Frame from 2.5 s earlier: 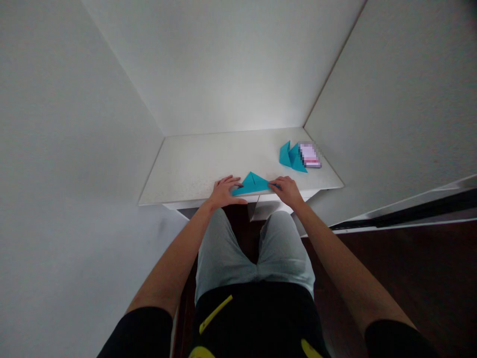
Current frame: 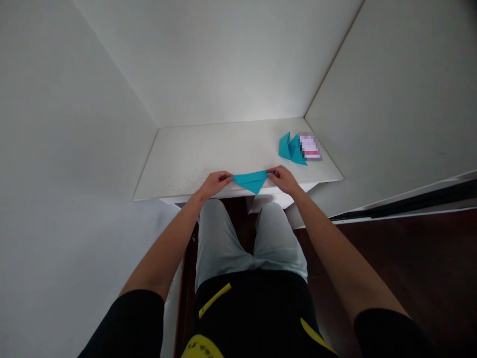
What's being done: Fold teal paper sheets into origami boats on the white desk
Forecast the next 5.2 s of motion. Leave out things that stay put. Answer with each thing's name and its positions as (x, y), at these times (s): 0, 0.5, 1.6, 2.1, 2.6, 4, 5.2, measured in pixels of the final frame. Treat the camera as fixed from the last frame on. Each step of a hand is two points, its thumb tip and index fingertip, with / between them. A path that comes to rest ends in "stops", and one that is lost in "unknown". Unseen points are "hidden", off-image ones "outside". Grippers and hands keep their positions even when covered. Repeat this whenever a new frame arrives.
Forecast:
left hand: (234, 179)/(234, 178) (235, 176)/(233, 178) (236, 181)/(233, 176) (236, 181)/(235, 176) (240, 187)/(240, 182) (242, 160)/(245, 154) (245, 184)/(246, 168)
right hand: (268, 174)/(266, 172) (266, 175)/(268, 169) (266, 177)/(265, 173) (265, 180)/(268, 177) (271, 176)/(274, 172) (248, 192)/(248, 176) (249, 189)/(250, 177)

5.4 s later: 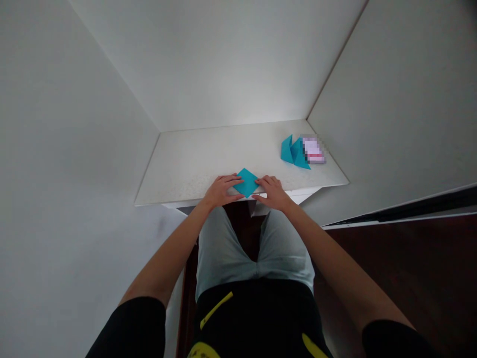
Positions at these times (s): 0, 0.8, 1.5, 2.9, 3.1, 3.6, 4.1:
teal paper folded into a boat: (246, 183) (248, 183) (245, 183) (235, 171) (238, 172) (242, 179) (244, 180)
left hand: (243, 196)/(245, 181) (235, 180)/(239, 172) (247, 193)/(248, 177) (237, 175)/(236, 177) (239, 175)/(235, 178) (240, 175)/(238, 180) (232, 171)/(236, 174)
right hand: (251, 196)/(253, 183) (260, 179)/(254, 171) (247, 192)/(246, 177) (272, 226)/(271, 231) (260, 195)/(259, 186) (253, 178)/(252, 177) (258, 173)/(254, 174)

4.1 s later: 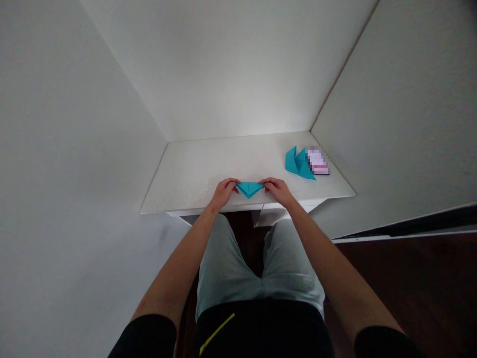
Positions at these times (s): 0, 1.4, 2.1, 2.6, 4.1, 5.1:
teal paper folded into a boat: (249, 189) (251, 184) (253, 180) (254, 177) (255, 175) (259, 179)
left hand: (237, 180)/(240, 183) (240, 178)/(241, 183) (240, 180)/(241, 181) (244, 185)/(243, 180) (246, 190)/(245, 181) (251, 193)/(251, 185)
right hand: (263, 182)/(259, 183) (264, 177)/(263, 180) (266, 177)/(265, 175) (264, 179)/(267, 176) (260, 179)/(266, 169) (260, 179)/(269, 170)

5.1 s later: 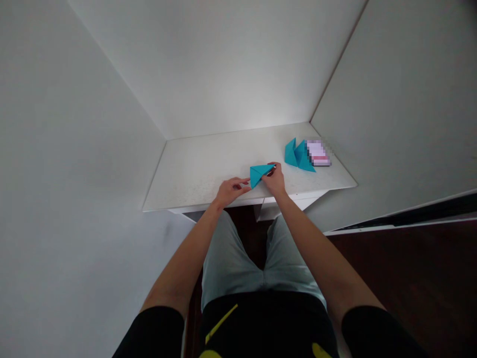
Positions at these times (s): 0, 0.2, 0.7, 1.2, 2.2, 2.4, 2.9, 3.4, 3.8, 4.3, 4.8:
teal paper folded into a boat: (259, 174) (263, 174) (260, 185) (251, 179) (250, 184) (250, 185) (252, 185) (249, 179) (253, 184) (251, 179) (252, 188)
left hand: (250, 188)/(251, 180) (248, 184)/(247, 176) (258, 182)/(256, 173) (246, 181)/(249, 173) (251, 189)/(248, 176) (252, 190)/(245, 178) (246, 180)/(246, 181) (241, 174)/(241, 176) (246, 177)/(245, 179) (242, 172)/(242, 174) (250, 175)/(249, 177)
right hand: (260, 174)/(268, 165) (261, 175)/(262, 167) (258, 182)/(254, 172) (253, 185)/(252, 170) (252, 188)/(253, 178) (253, 189)/(256, 180) (253, 179)/(254, 182) (259, 171)/(257, 175) (254, 177)/(256, 179) (258, 172)/(260, 174) (252, 181)/(252, 180)

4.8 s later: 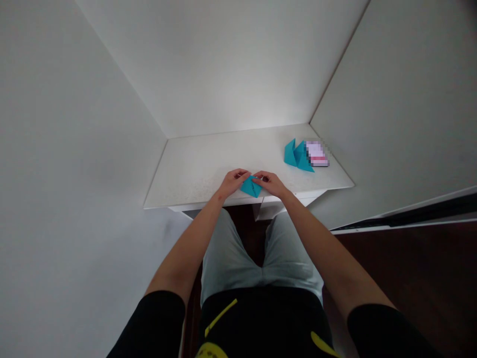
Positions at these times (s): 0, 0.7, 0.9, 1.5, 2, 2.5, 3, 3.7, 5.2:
teal paper folded into a boat: (252, 187) (263, 173) (261, 172) (260, 179) (264, 181) (262, 179) (262, 183) (257, 185) (254, 182)
left hand: (250, 174)/(249, 176) (250, 158)/(247, 163) (239, 158)/(239, 163) (259, 202)/(253, 183) (261, 191)/(254, 194) (257, 194)/(252, 178) (248, 193)/(251, 191) (248, 193)/(248, 189) (248, 187)/(244, 182)
right hand: (252, 180)/(252, 178) (278, 161)/(275, 163) (284, 163)/(282, 165) (282, 173)/(282, 172) (266, 183)/(267, 182) (263, 184)/(264, 181) (265, 194)/(285, 161) (264, 187)/(263, 186) (261, 179)/(259, 175)

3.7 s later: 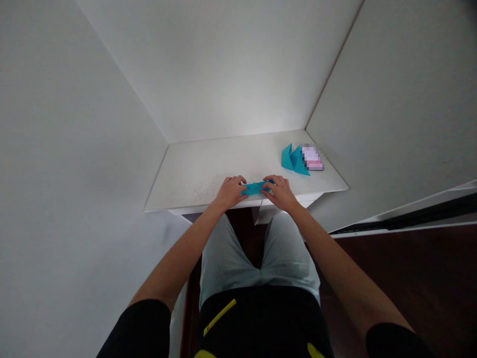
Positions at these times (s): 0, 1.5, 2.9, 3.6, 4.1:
teal paper folded into a boat: (256, 188) (252, 185) (253, 187) (276, 171) (299, 155)
left hand: (246, 196)/(247, 192) (246, 190)/(243, 186) (237, 194)/(240, 185) (234, 181)/(229, 177) (235, 181)/(227, 175)
right hand: (262, 190)/(261, 189) (259, 183)/(257, 179) (261, 186)/(261, 176) (283, 184)/(282, 185) (304, 163)/(302, 165)

